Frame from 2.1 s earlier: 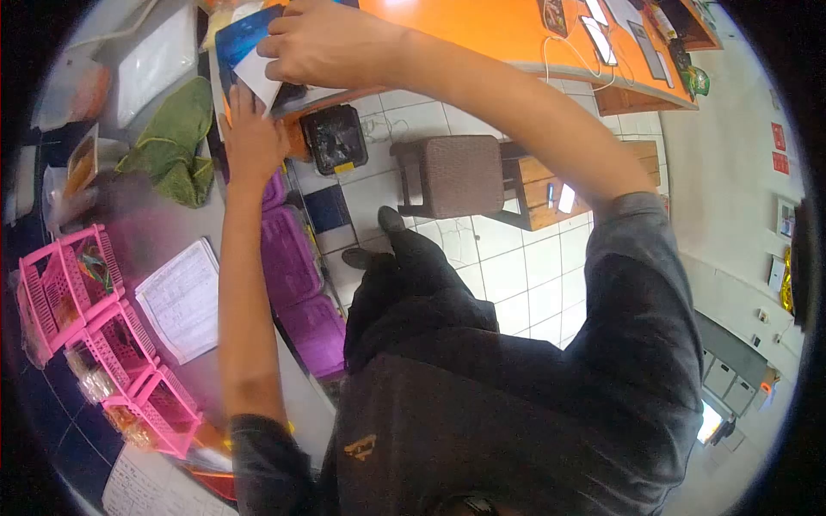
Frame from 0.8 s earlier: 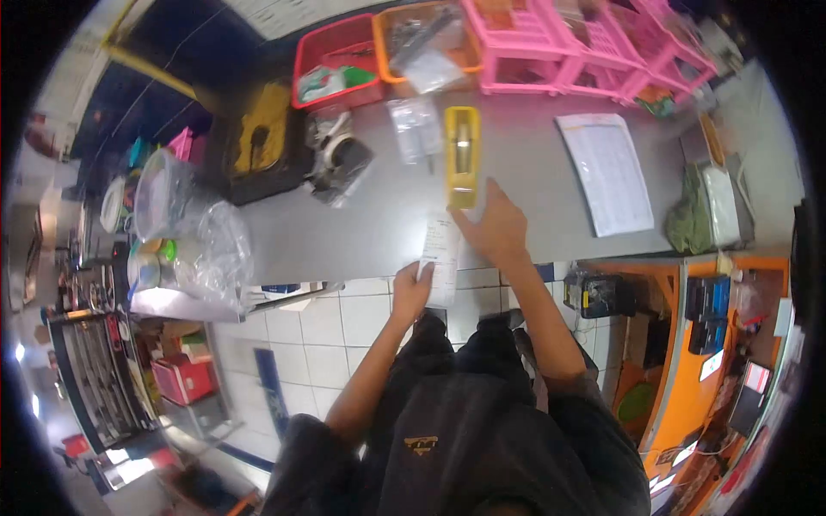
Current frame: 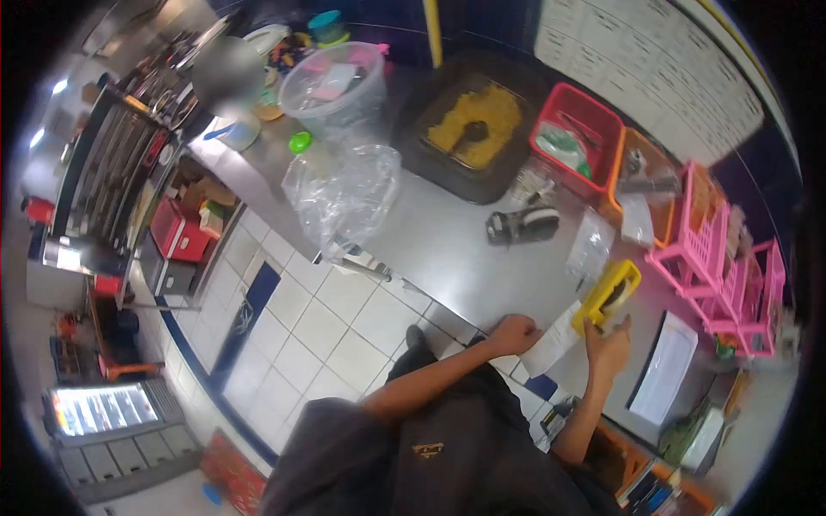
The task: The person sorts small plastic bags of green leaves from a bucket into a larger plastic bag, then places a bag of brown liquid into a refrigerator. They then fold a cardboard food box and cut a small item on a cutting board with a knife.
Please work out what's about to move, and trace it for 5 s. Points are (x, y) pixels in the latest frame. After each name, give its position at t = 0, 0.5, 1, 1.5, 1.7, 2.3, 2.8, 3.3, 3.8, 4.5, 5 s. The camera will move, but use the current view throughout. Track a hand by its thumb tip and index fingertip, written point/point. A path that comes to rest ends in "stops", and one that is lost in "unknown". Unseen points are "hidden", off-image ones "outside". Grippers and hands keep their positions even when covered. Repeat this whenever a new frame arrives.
large clear plastic bag: (341, 193) (343, 186) (341, 186) (341, 186) (341, 186) (346, 188) (324, 206) (326, 194) (335, 199) stops
pack of empty zip bags: (336, 81) (336, 81) (331, 79) (262, 93) (273, 143) (275, 155) stops
bunch of small leaf packets: hidden hidden hidden hidden hidden (329, 39) (358, 170) (346, 202) hidden hidden hidden
single small leaf packet: hidden hidden hidden hidden hidden hidden hidden hidden hidden (338, 61) (444, 364)
left hand: (540, 331)/(529, 333) (319, 216)/(302, 199) (308, 81)/(298, 74) (250, 86)/(253, 86) (262, 134)/(264, 137) (285, 181)/(292, 167) (274, 167)/(275, 157) (250, 173)/(256, 164) (317, 105)/(344, 63) (330, 114)/(363, 83) (345, 108)/(357, 87)
right hand: (592, 317)/(623, 311) (353, 178)/(358, 162) (337, 66)/(341, 61) (311, 101)/(310, 59) (318, 109)/(317, 76) (314, 56)/(334, 35) (336, 183)/(359, 171) (328, 189)/(356, 193) (346, 95)/(351, 75) (336, 65)/(343, 67) (449, 366)/(443, 364)

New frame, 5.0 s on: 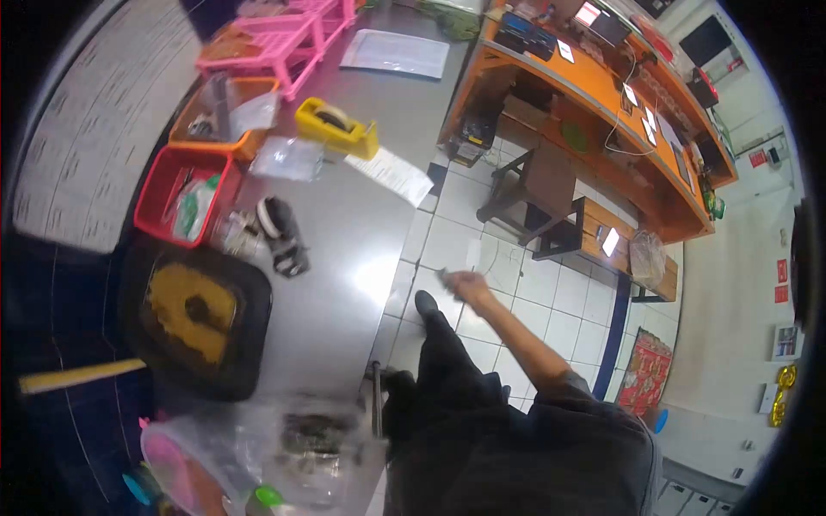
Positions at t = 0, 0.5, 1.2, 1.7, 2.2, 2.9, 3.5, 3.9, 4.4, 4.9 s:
large clear plastic bag: (316, 454) (316, 454) (309, 444) (327, 424) (291, 403) (289, 439) (279, 445) (271, 459) (273, 457) (268, 462)
bunch of small leaf packets: hidden hidden (192, 466) (151, 513) (294, 497) (298, 432) hidden hidden hidden hidden
bunch of small leaf packets: hidden hidden hidden hidden hidden hidden hidden (196, 448) (204, 438) outside
left hand: (215, 458)/(190, 449) (213, 440)/(180, 426) (196, 480)/(175, 465) (173, 515)/(159, 509) (276, 501)/(261, 479) (280, 426)/(250, 437) outside (222, 457)/(167, 422) (213, 450)/(183, 421) outside/(133, 514)
right hand: (446, 273)/(446, 280) (452, 167)/(449, 168) (262, 466)/(230, 440) (279, 414)/(285, 401) (247, 415)/(244, 408) (229, 422)/(240, 421) (162, 474)/(159, 457) (196, 504)/(186, 488) (189, 488)/(192, 473) (180, 503)/(162, 482)

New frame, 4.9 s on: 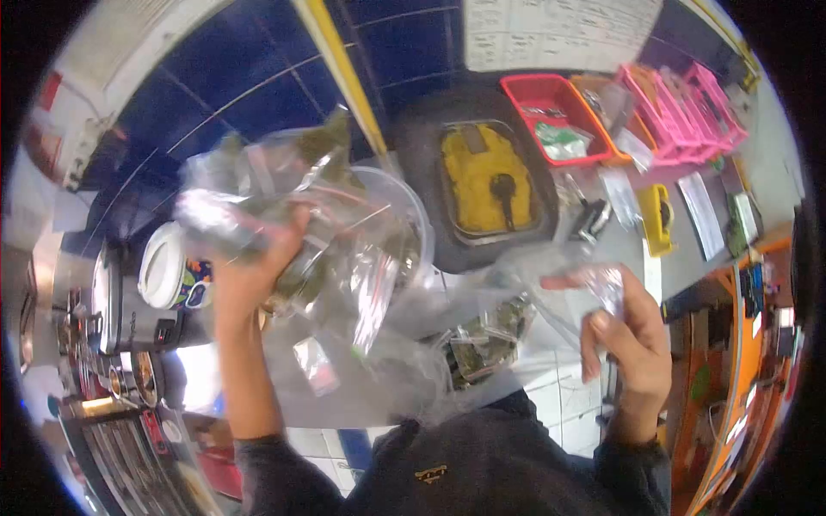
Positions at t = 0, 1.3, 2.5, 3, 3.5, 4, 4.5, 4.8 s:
large clear plastic bag: (484, 338) (475, 282) (455, 292) (476, 305) (477, 284) (465, 270) (462, 287) (477, 287)
bunch of small leaf packets: (294, 219) (476, 282) hidden hidden hidden hidden hidden hidden
bunch of small leaf packets: hidden (366, 244) (346, 203) (529, 291) hidden hidden hidden hidden
bunch of small leaf packets: hidden hidden hidden hidden (382, 255) (374, 250) (352, 222) (333, 232)
left hand: (303, 218)/(285, 199) (323, 213)/(298, 172) (341, 237)/(338, 181) (515, 313)/(522, 271) (358, 281)/(385, 225) (389, 279)/(409, 248) (352, 250)/(352, 203) (351, 256)/(330, 194)
right hand: (599, 311)/(576, 275) (590, 287)/(577, 248) (578, 276)/(563, 240) (580, 311)/(563, 261) (595, 286)/(578, 239) (591, 259)/(578, 232) (592, 267)/(577, 232) (585, 265)/(570, 224)

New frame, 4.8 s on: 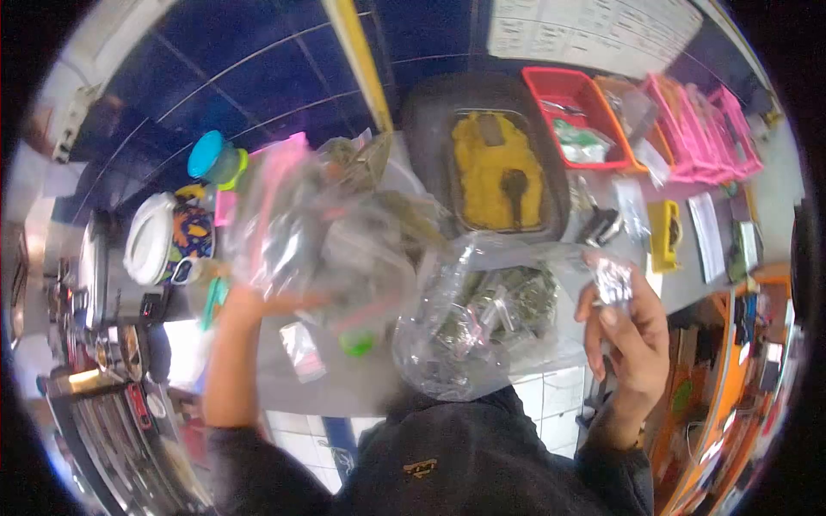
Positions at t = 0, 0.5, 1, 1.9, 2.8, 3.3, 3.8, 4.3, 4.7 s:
large clear plastic bag: (490, 316) (499, 331) (476, 319) (480, 312) (478, 316) (492, 311) (563, 339) stops
bunch of small leaf packets: (329, 232) (534, 307) hidden hidden hidden hidden hidden hidden hidden
bunch of small leaf packets: hidden hidden hidden (359, 224) (339, 208) (425, 194) (680, 353) stops
single small leaf packet: hidden hidden hidden hidden hidden hidden (682, 363) (682, 342) hidden
left hand: (348, 259)/(328, 186) (529, 328)/(532, 278) (358, 282)/(396, 215) (338, 235)/(359, 196) (316, 205)/(335, 185) (422, 191)/(407, 172) (678, 350)/(689, 336) (684, 339)/(678, 332) (684, 340)/(671, 322)
right hand: (610, 306)/(598, 253) (609, 325)/(603, 274) (614, 318)/(604, 268) (614, 305)/(601, 268) (610, 309)/(593, 274) (568, 267)/(610, 237) (680, 373)/(679, 359) (690, 342)/(685, 341) (669, 332)/(664, 325)

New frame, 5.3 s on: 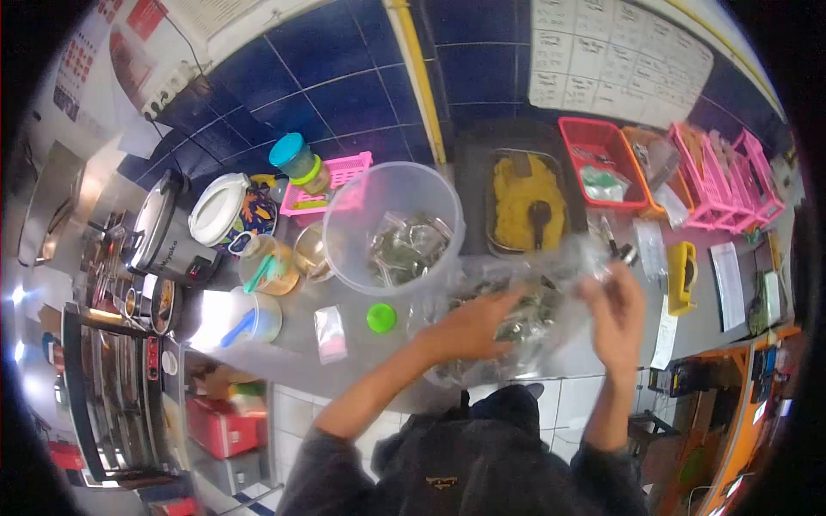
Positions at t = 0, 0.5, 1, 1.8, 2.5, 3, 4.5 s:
large clear plastic bag: (510, 316) (493, 319) (492, 322) (491, 315) (504, 323) (497, 322) (495, 321)
bunch of small leaf packets: hidden (418, 246) (419, 247) (345, 178) (515, 303) hidden hidden
bunch of small leaf packets: hidden hidden hidden hidden (405, 232) (422, 253) (417, 232)
left hand: (507, 319)/(513, 281) (393, 281)/(448, 243) (413, 246)/(433, 234) (341, 212)/(343, 177) (486, 323)/(517, 288) (395, 263)/(425, 230) (409, 249)/(417, 220)
right hand: (586, 277)/(593, 285) (598, 309)/(605, 313) (597, 290)/(606, 300) (590, 285)/(591, 285) (607, 284)/(610, 284) (598, 283)/(605, 278) (604, 286)/(608, 293)

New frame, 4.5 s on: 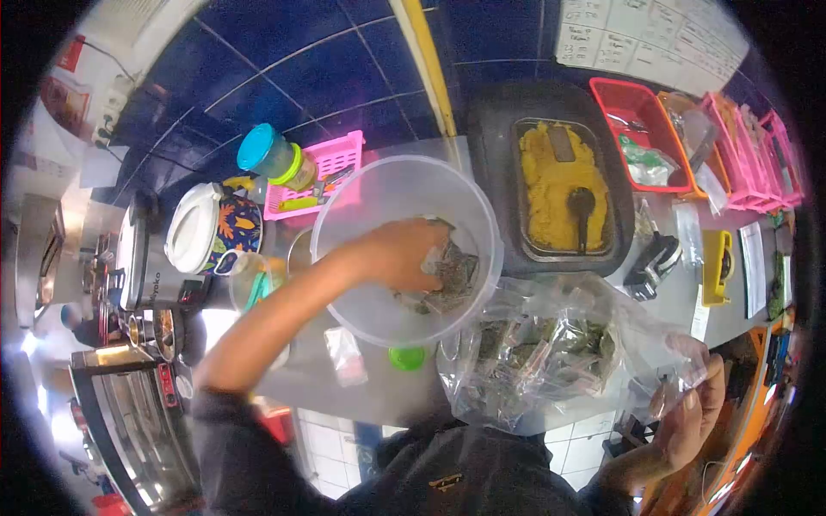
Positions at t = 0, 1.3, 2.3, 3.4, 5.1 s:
large clear plastic bag: (539, 352) (539, 339) (578, 357) outside hidden
bunch of small leaf packets: (445, 267) (452, 252) (580, 355) hidden hidden
left hand: (434, 284)/(440, 239) (451, 277)/(445, 222) (544, 374)/(581, 329) outside (671, 446)/(681, 426)
right hand: (693, 390)/(688, 378) (691, 372)/(694, 335) (674, 391)/(669, 378) unknown

